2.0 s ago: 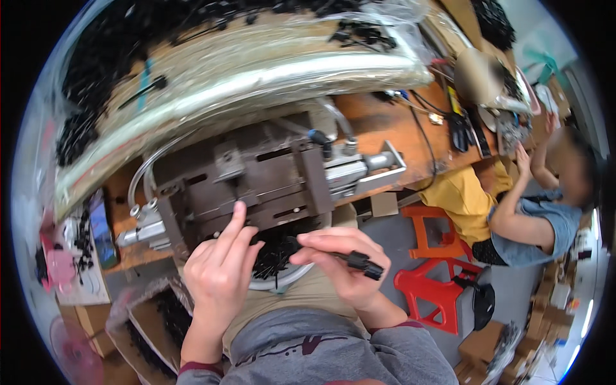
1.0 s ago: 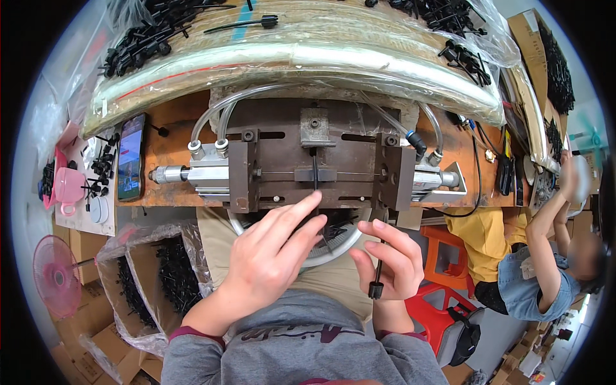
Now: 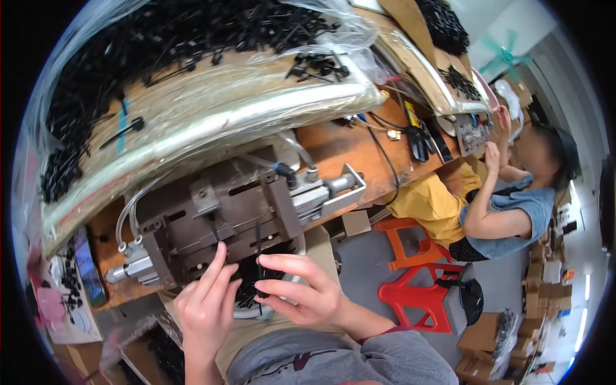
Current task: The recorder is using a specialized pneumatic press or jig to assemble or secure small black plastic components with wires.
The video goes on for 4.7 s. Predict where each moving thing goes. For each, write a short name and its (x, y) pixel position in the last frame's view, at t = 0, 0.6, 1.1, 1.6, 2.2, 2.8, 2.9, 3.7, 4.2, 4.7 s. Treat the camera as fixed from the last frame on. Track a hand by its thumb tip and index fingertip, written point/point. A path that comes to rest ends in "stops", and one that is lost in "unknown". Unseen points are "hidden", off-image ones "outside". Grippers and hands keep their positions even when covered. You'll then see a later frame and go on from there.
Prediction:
black plastic stem with cap: (260, 256) (238, 280) (217, 273) (219, 286) (211, 298) (206, 300) (211, 299) (256, 312) (262, 299) (263, 303)
left hand: (234, 286)/(229, 272) (241, 309)/(206, 261) (227, 308)/(198, 269) (229, 313)/(195, 270) (218, 313)/(201, 287) (222, 316)/(216, 303) (221, 316)/(214, 303) (250, 337)/(251, 323) (262, 337)/(255, 325) (266, 337)/(259, 325)
right hand: (262, 298)/(262, 282) (254, 315)/(255, 304) (246, 320)/(247, 307) (244, 321)/(239, 309) (385, 214)/(393, 193) (373, 219)/(374, 208) (340, 254)/(338, 244) (264, 284)/(246, 281) (267, 268)/(261, 270) (269, 268)/(260, 274)

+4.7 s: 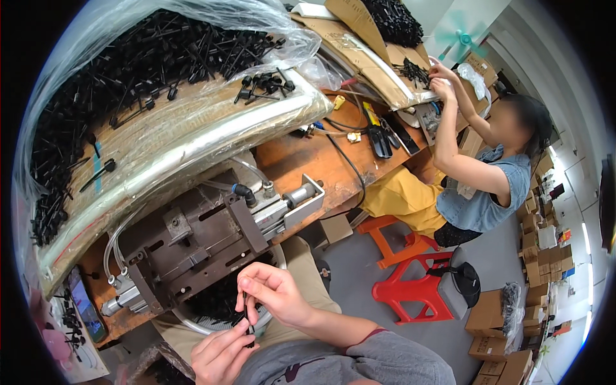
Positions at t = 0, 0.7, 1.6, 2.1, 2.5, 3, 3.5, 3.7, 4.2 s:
black plastic stem with cap: (246, 316) (242, 304) (233, 297) (198, 255) (198, 252) (200, 248) hidden hidden hidden
left hand: (256, 348)/(247, 337) (254, 344)/(245, 330) (246, 337)/(234, 322) (218, 295)/(210, 282) (222, 295)/(213, 282) (222, 293)/(214, 282) (248, 327)/(239, 314) (245, 327)/(234, 307) (249, 325)/(243, 306)
right hand: (246, 282)/(239, 289) (242, 274)/(237, 279) (230, 293)/(228, 296) (251, 294)/(244, 290) (251, 296)/(244, 292) (162, 215)/(158, 207) (58, 167)/(57, 158) (70, 169)/(68, 145) (103, 154)/(106, 140)

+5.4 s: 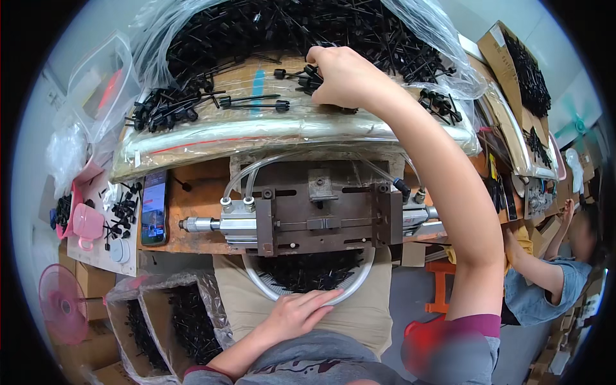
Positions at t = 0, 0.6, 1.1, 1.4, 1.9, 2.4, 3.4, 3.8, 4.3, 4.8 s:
bunch of black plastic stems: (314, 81) (317, 81) (333, 62) (368, 47) (412, 194) (393, 260) (406, 265) (401, 263) (421, 250) (407, 274)
black plastic stem with cap: hidden hidden hidden hidden hidden (330, 288) (323, 219) (325, 227) hidden hidden
black plastic stem with cap: hidden hidden hidden hidden hidden (363, 286) (366, 277) (361, 282) (323, 230) (324, 219)
left hand: (329, 308)/(339, 291) (329, 312)/(339, 293) (333, 319)/(345, 293) (332, 324)/(343, 294) (302, 307)/(286, 259) (321, 324)/(322, 300) (325, 265)/(325, 252) (348, 298)/(349, 266) (326, 276)/(325, 260) (324, 267)/(327, 251)
right hand: (318, 93)/(316, 70) (327, 99)/(326, 83) (326, 81)/(336, 68) (348, 44)/(358, 44) (380, 208)/(376, 189) (381, 264)/(377, 248) (417, 253)/(401, 260) (412, 246)/(396, 258) (422, 248)/(412, 241) (393, 263)/(402, 258)

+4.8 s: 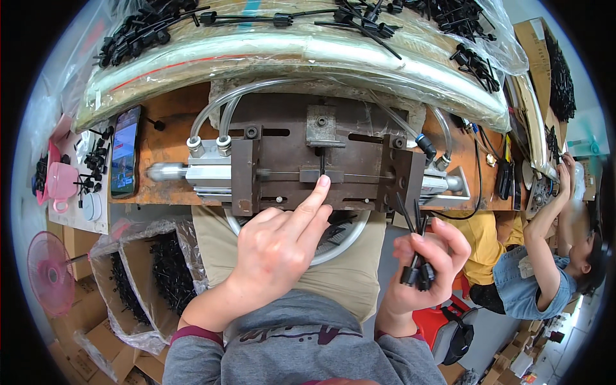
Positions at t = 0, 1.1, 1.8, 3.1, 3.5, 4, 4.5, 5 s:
bunch of black plastic stems: (417, 255) (387, 245) hidden hidden hidden hidden hidden hidden
black plastic stem with cap: (322, 169) (311, 221) (293, 287) (235, 291) (224, 284) (174, 251) (98, 180) (218, 233)
black plastic stem with cap: hidden hidden (323, 193) (290, 216) (277, 220) hidden hidden hidden
black plastic stem with cap: hidden hidden (396, 237) (325, 167) (324, 168) (295, 245) hidden hidden
left hand: (316, 228)/(322, 210) (306, 252)/(284, 190) (312, 247)/(321, 226) (291, 267)/(290, 248) (280, 273)/(279, 253) (75, 127)/(53, 108) (101, 145)/(142, 95) (278, 266)/(311, 239)
right hand: (402, 239)/(415, 235) (367, 238)/(377, 232) (349, 250)/(387, 217) (324, 226)/(325, 214) (323, 225)/(324, 213) (304, 276)/(305, 265) (283, 264)/(280, 250) (319, 275)/(328, 261)

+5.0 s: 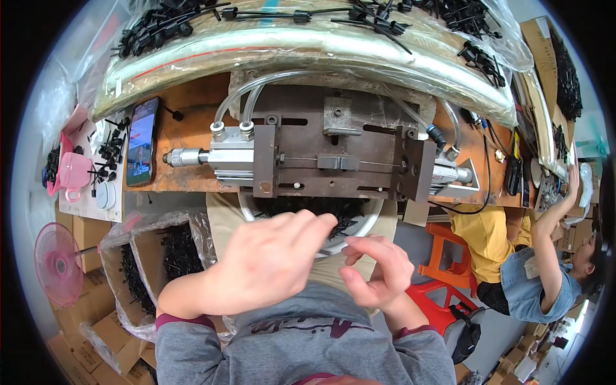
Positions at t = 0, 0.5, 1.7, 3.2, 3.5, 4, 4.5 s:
black plastic stem with cap: (247, 207) (320, 239) (356, 227) (343, 239) (344, 238) (344, 223) (341, 157)
left hand: (296, 249)/(331, 222) (329, 258)/(362, 194) (326, 283)/(335, 266) (318, 283)/(326, 264) (319, 283)/(327, 265) (324, 268)/(332, 248) (334, 212)/(340, 196)
right hand: (336, 260)/(346, 245) (435, 43)/(436, 27) (374, 192)/(359, 195) (358, 214)/(349, 215) (358, 211)/(346, 207) (348, 220)/(343, 210) (398, 195)/(403, 183)

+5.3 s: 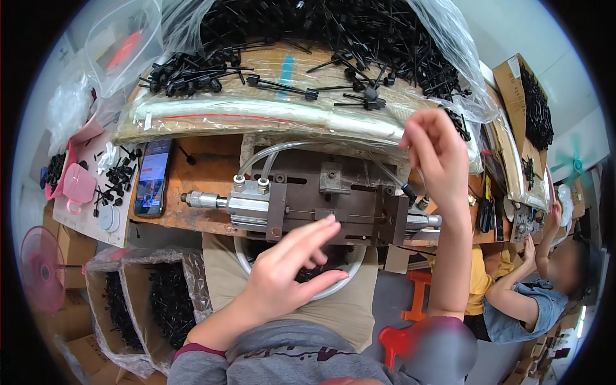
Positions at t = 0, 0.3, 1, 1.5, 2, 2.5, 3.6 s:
black plastic stem with cap: hidden (327, 238) (330, 209) (332, 209) (336, 297) hidden hidden
black plastic stem with cap: (356, 105) (356, 105) (385, 121) (453, 116) hidden hidden hidden
small bunch of black plastic stems: (351, 75) (351, 75) (351, 75) (351, 75) (338, 74) (346, 85) (336, 82)
left hand: (336, 273)/(336, 231) (310, 266)/(315, 231) (324, 256)/(328, 243) (326, 255)/(329, 244) (335, 317)/(341, 294) (330, 330)/(347, 294) (235, 240)/(225, 231)
right hand: (409, 127)/(408, 132) (356, 221)/(349, 217) (385, 127)/(388, 119) (456, 119)/(462, 113) (361, 90)/(333, 64) (353, 96)/(351, 69) (282, 289)/(281, 287)

